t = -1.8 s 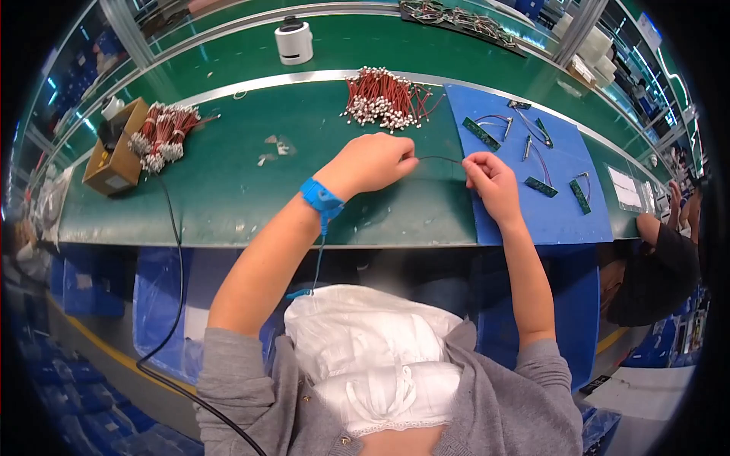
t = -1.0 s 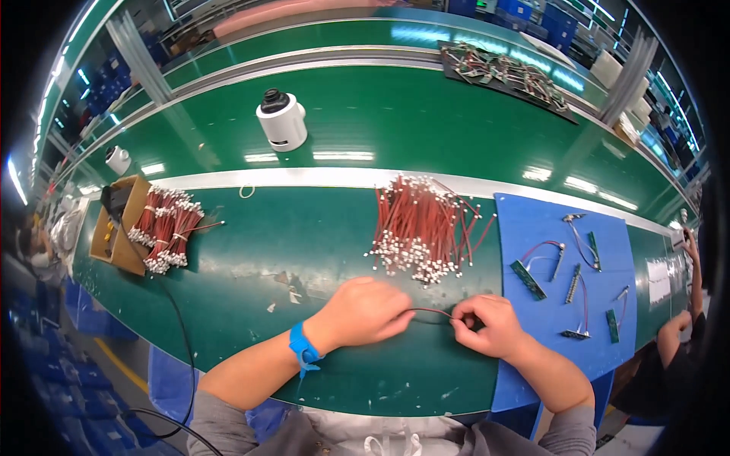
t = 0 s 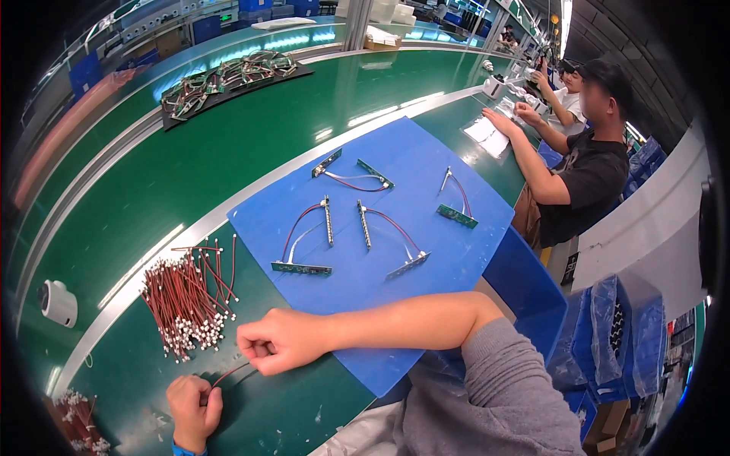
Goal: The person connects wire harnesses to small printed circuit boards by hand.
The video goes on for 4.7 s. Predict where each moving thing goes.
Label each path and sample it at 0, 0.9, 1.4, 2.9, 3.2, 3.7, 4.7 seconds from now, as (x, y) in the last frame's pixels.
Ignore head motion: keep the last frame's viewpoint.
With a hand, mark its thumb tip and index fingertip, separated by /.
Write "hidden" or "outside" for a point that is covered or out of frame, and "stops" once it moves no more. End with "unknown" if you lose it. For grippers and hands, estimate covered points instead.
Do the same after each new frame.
red and black wire with white plugs: (230, 372) (218, 378) (208, 379) (196, 367) stops
left hand: (217, 389)/(206, 394) (192, 394)/(179, 395) (190, 394)/(177, 394) (177, 383)/(164, 374) (175, 382)/(168, 376) stops
right hand: (257, 365)/(255, 353) (224, 355)/(248, 347) (216, 354)/(243, 347) (212, 353)/(228, 343) unknown

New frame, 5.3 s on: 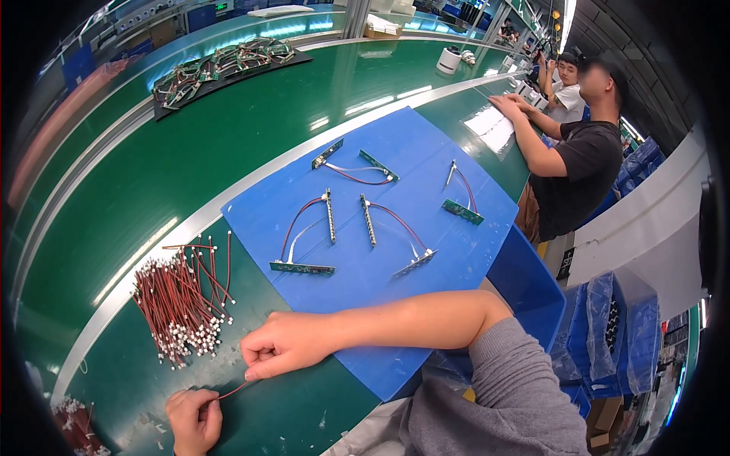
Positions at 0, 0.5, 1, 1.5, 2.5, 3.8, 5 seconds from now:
red and black wire with white plugs: (234, 391) (234, 389) (221, 393) (182, 384) (188, 338) (211, 329) (210, 331)
left hand: (210, 400)/(209, 398) (210, 400)/(208, 399) (200, 400)/(197, 397) (159, 392)/(152, 389) (158, 393)/(142, 382) (174, 395)/(167, 382) unknown
right hand: (253, 380)/(265, 368) (258, 384)/(264, 367) (240, 382)/(253, 376) (214, 389)/(216, 383) (201, 353)/(200, 354) (226, 352)/(226, 360) (222, 352)/(221, 363)

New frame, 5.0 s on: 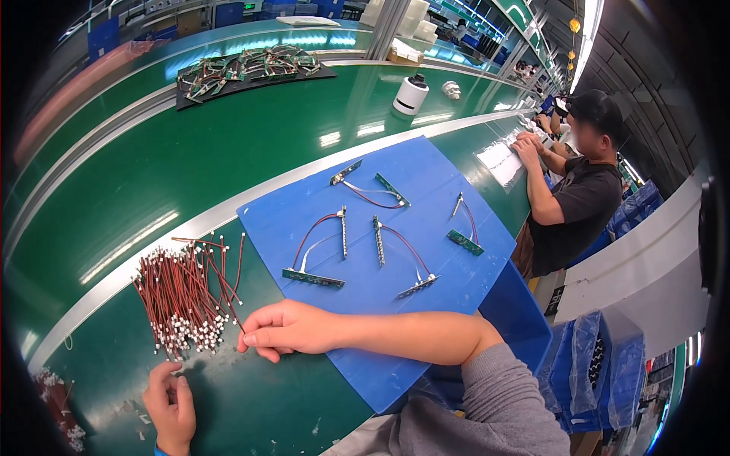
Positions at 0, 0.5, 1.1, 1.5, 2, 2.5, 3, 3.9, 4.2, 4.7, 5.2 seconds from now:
red and black wire with white plugs: (236, 318) (239, 318) (241, 318) (241, 316) (241, 311) (240, 321) (235, 324) (236, 323) (235, 324) (259, 315) (232, 329)

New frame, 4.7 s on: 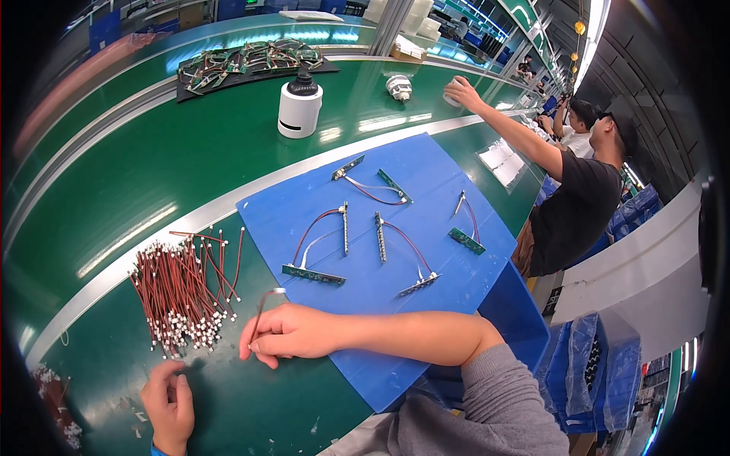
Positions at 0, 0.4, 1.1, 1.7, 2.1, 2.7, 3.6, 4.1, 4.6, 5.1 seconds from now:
red and black wire with white plugs: (259, 312) (232, 326) (242, 312) (240, 316) (240, 316) hidden hidden hidden (234, 354) (206, 378)
white round motor assembly: (398, 88) (398, 88) (398, 88) (398, 88) (309, 47) hidden (176, 455) (183, 451) (165, 445) (166, 442)
left hand: (178, 378)/(176, 367) (180, 377)/(177, 367) (169, 380)/(167, 370) (159, 378)/(156, 368) (141, 349)/(140, 340) (145, 437)/(96, 406) outside/(139, 420) outside/(159, 424) outside/(147, 421) outside/(140, 410)
right hand: (254, 349)/(246, 358) (250, 351)/(250, 359) (232, 367)/(236, 363) (363, 96)/(382, 90) (335, 78)/(370, 64) (94, 304)/(128, 251) (217, 390)/(200, 375) (211, 399)/(207, 391) (218, 419)/(215, 413) outside/(175, 445)

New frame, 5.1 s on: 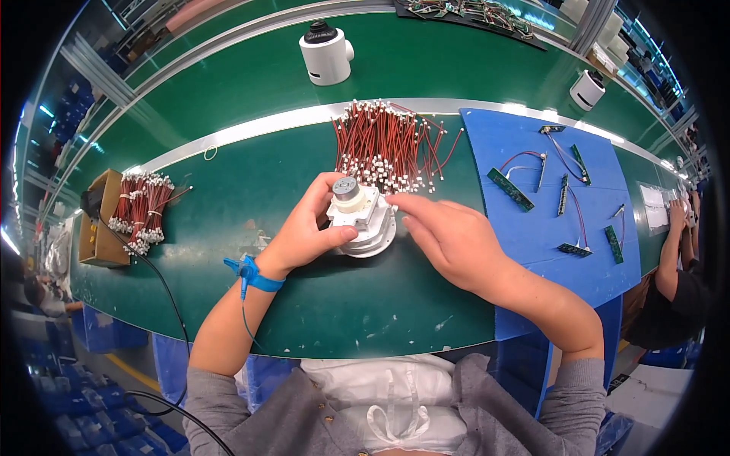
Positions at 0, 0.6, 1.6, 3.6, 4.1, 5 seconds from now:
red and black wire with white plugs: (397, 209) (404, 209) (400, 219) (449, 288) (460, 267) (441, 241)
wired pair of green circuit boards: (518, 177) (518, 177) (518, 177) (538, 180) (501, 220) (482, 201)
left hand: (357, 233)/(352, 178) (355, 237)/(349, 182) (381, 257)/(368, 191) (477, 289)/(501, 281) (475, 273)/(486, 264) (460, 248)/(461, 236)
right hand: (405, 230)/(399, 204) (394, 225)/(392, 213) (402, 220)/(399, 224) (576, 171)/(578, 160) (536, 224)/(529, 176) (457, 271)/(455, 243)

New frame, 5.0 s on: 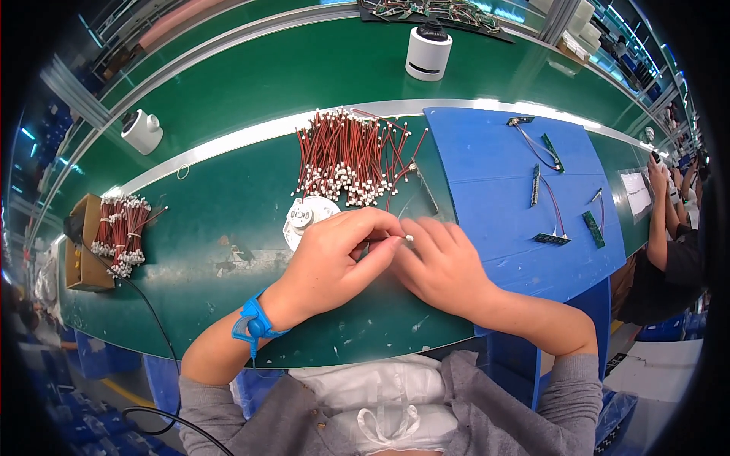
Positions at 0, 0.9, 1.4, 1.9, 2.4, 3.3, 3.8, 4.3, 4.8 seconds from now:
red and black wire with white plugs: (396, 239) (342, 222) hidden hidden hidden hidden hidden (334, 250) (344, 256)
white round motor assembly: (309, 222) (283, 218) (269, 214) (268, 228) (264, 231) (265, 232) (273, 238) (284, 245) (284, 245)
wired pair of green circuit boards: (411, 196) (392, 222) (371, 228) (367, 236) (364, 240) (365, 241) (371, 234) stops
left hand: (393, 244)/(392, 233) (347, 228)/(347, 217) (332, 224)/(334, 216) (341, 234)/(343, 220) (339, 237)/(340, 224) (341, 238)/(343, 227) (319, 213)/(313, 193) (292, 201)/(301, 192) (314, 240)/(323, 222)
right hand: (404, 267)/(396, 240) (408, 190)/(386, 166) (374, 202)/(351, 190) (366, 212)/(345, 204) (363, 214)/(343, 204) (362, 220)/(342, 209) (374, 216)/(355, 202) (379, 221)/(362, 193) (373, 236)/(357, 201)

